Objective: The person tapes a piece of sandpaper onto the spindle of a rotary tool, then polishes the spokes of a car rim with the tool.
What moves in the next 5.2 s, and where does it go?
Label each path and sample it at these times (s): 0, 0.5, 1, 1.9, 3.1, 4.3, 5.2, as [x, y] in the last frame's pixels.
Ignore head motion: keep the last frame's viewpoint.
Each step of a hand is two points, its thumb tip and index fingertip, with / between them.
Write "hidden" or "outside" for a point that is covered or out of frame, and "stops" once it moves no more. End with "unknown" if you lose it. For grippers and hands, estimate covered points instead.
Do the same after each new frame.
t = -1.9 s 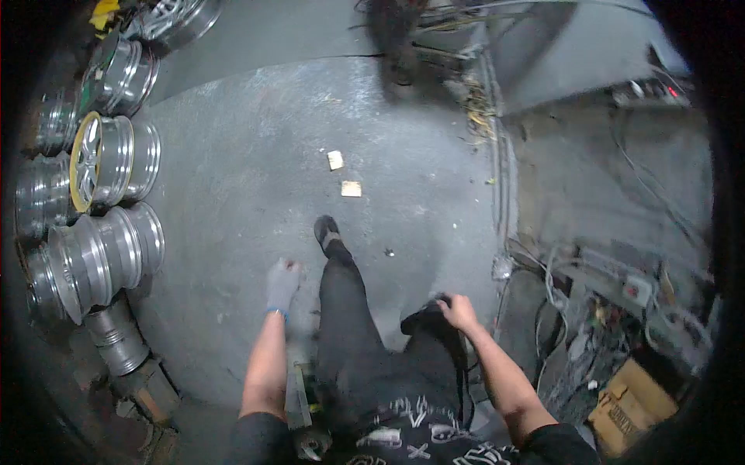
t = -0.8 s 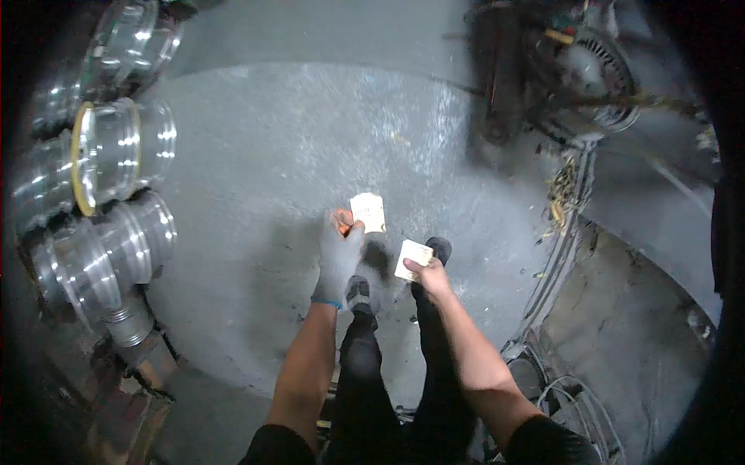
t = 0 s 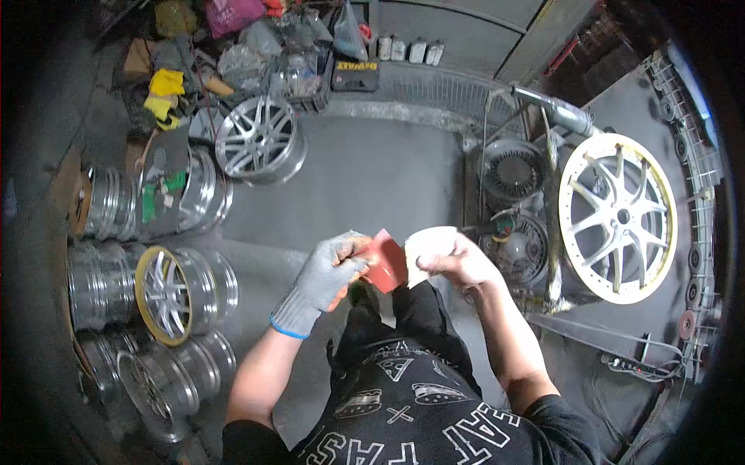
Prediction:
red sandpaper piece with pale backing: [385, 262] [308, 69] [257, 30] outside [455, 64] [522, 170] [512, 197]
sandpaper piece with beige printed backing: [428, 252] [419, 73] outside outside stops
left hand: [373, 262]/[374, 246] [304, 82]/[304, 82] [256, 44]/[258, 45] outside [459, 52]/[462, 61] [528, 157]/[532, 161] [524, 171]/[527, 171]
right hand: [423, 262]/[412, 241] [421, 76]/[420, 71] outside outside [455, 69]/[464, 78] [533, 188]/[521, 181] [524, 199]/[520, 196]

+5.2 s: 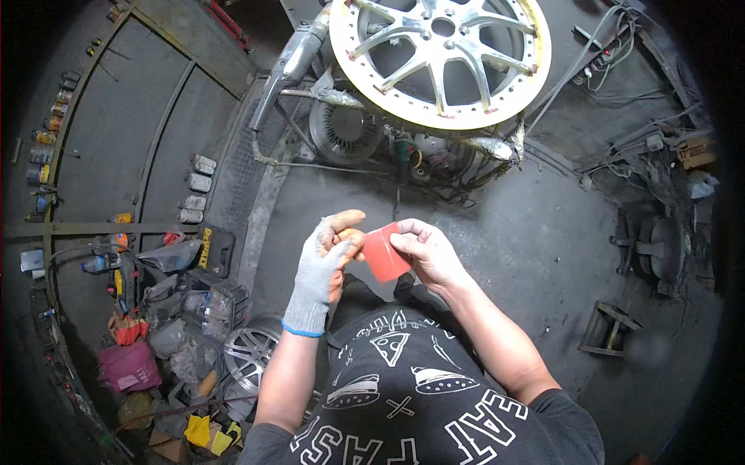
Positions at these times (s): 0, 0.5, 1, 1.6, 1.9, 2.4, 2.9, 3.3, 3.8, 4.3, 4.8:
red sandpaper piece with pale backing: [385, 252] [384, 257] [354, 268] [352, 253] [349, 266] [264, 261] [165, 251] [175, 233] [293, 262] [402, 307] [400, 276]
green corded rotary tool: [403, 152] [403, 152] [401, 152] [408, 151] [419, 172] [324, 211] [206, 268] [206, 258] [314, 281] [408, 285] [380, 256]
strip of pale yellow masking tape: hidden hidden hidden hidden hidden hidden [179, 242] [195, 210] [291, 224] [399, 253] [390, 253]
left hand: [358, 238]/[357, 217] [379, 252]/[379, 243] [351, 271]/[351, 265] [348, 255]/[341, 250] [351, 270]/[344, 268] unknown
right hand: [391, 241]/[386, 234] [393, 244]/[391, 241] [394, 181]/[408, 181] [398, 173]/[408, 168] [413, 202]/[414, 195] unknown

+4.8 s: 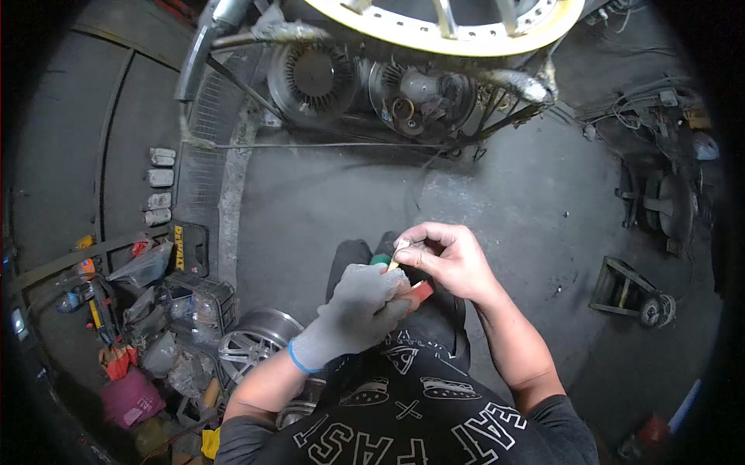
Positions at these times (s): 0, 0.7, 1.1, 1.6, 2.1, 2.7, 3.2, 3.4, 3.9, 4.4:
red sandpaper piece with pale backing: [417, 294] [411, 228] hidden hidden hidden hidden hidden hidden hidden hidden
green corded rotary tool: [381, 263] [387, 216] [396, 216] stops
strip of pale yellow masking tape: [397, 256] [397, 210] [418, 209] [427, 211] [429, 212] [426, 216] [421, 216] stops
left hand: [415, 302]/[395, 301] [404, 233]/[402, 234] [423, 232]/[420, 230] [427, 234]/[426, 231] [429, 234]/[426, 233] [425, 235]/[422, 232] [424, 234]/[422, 229] [419, 235]/[418, 229] stops
right hand: [400, 257]/[398, 246] [399, 210]/[394, 208] [421, 210]/[423, 209] [431, 212]/[432, 212] [433, 214]/[434, 213] [429, 218]/[431, 217] [426, 218]/[425, 216] [422, 217]/[423, 215] stops

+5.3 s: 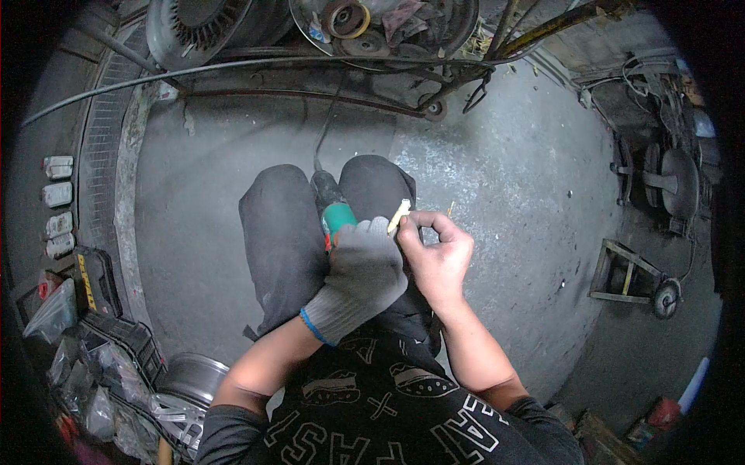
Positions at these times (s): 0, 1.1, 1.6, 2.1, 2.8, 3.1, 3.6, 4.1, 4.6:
strip of pale yellow masking tape: [398, 216] [395, 216] [396, 228] [399, 230] [398, 242] [402, 234] [396, 219] [392, 210] [401, 216]
left hand: [397, 254]/[394, 245] [399, 253]/[394, 240] [405, 266]/[395, 260] [400, 266]/[391, 259] [404, 281]/[396, 271] [400, 276]/[389, 265] [400, 278]/[389, 265] [399, 273]/[387, 262] [405, 274]/[397, 261]
right hand: [403, 225]/[408, 222] [405, 225]/[405, 220] [394, 211]/[389, 210] [443, 228]/[438, 215] [397, 227]/[397, 219] [433, 233]/[443, 225] [411, 188]/[421, 186] [396, 157]/[407, 159] [377, 164]/[387, 169]

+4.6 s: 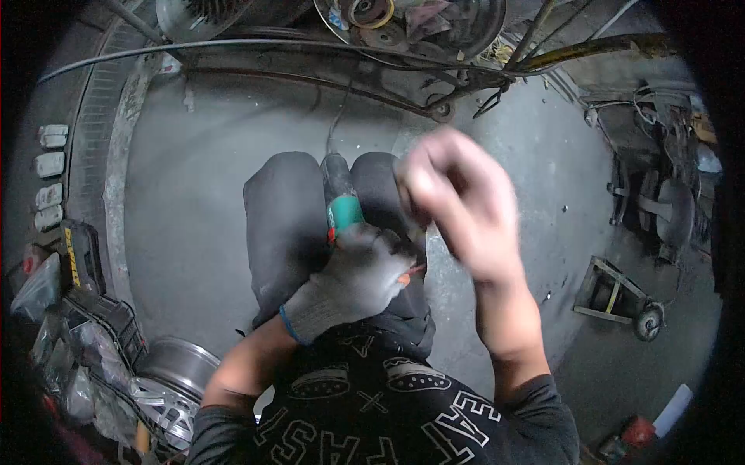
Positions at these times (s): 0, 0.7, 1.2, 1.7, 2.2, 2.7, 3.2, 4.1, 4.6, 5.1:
red sandpaper piece with pale backing: [413, 269] [409, 266] [408, 269] [410, 279] [407, 280] [404, 281] [404, 294] [355, 190] [423, 168] [412, 180]
green corded rotary tool: [345, 213] [340, 209] [340, 211] [345, 215] [340, 215] [353, 217] [375, 223] [371, 238] stops
strip of pale yellow masking tape: [411, 223] [429, 237] [460, 269] [441, 215] [440, 204] [440, 200] hidden hidden hidden hidden
left hand: [405, 281]/[398, 266] [399, 276]/[389, 260] [400, 282]/[389, 269] [394, 288]/[388, 278] [392, 287]/[382, 278] [396, 294]/[388, 281] [394, 314]/[382, 302] [344, 200]/[342, 171] [409, 162]/[396, 137] [398, 174]/[393, 163]
right hand: [405, 172]/[412, 178] [486, 268]/[495, 256] [579, 314]/[568, 312] [510, 81]/[511, 77] [391, 258]/[396, 241] [446, 211]/[454, 207] [560, 103]/[578, 114] [398, 174]/[396, 154] [440, 162]/[421, 135] [472, 164]/[415, 140]

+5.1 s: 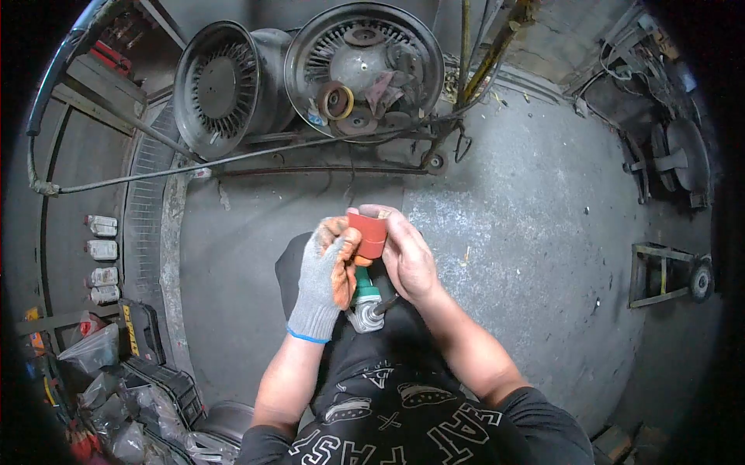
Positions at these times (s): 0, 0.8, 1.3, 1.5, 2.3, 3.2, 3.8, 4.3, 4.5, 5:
red sandpaper piece with pale backing: [368, 235] [315, 252] [302, 266] [303, 267] [307, 274] [308, 275] [308, 276] [312, 275] [312, 272] [322, 285]
green corded rotary tool: [364, 286] [353, 282] [347, 286] [346, 285] [348, 284] [350, 284] [350, 286] [351, 293] stops
left hand: [358, 233]/[355, 226] [305, 249]/[301, 239] [293, 267]/[288, 256] [291, 269]/[283, 258] [304, 280]/[288, 269] [318, 288]/[285, 257] [318, 289]/[287, 260] [324, 286]/[291, 256] [317, 284]/[289, 253] [318, 299]/[330, 260]
right hand: [402, 210]/[362, 207] [359, 288]/[350, 285] [341, 294]/[337, 287] [338, 295]/[335, 289] [333, 296]/[334, 291] [337, 290]/[334, 291] [339, 290]/[330, 295] [336, 281]/[336, 265] [339, 289]/[338, 268] [347, 285]/[338, 274]

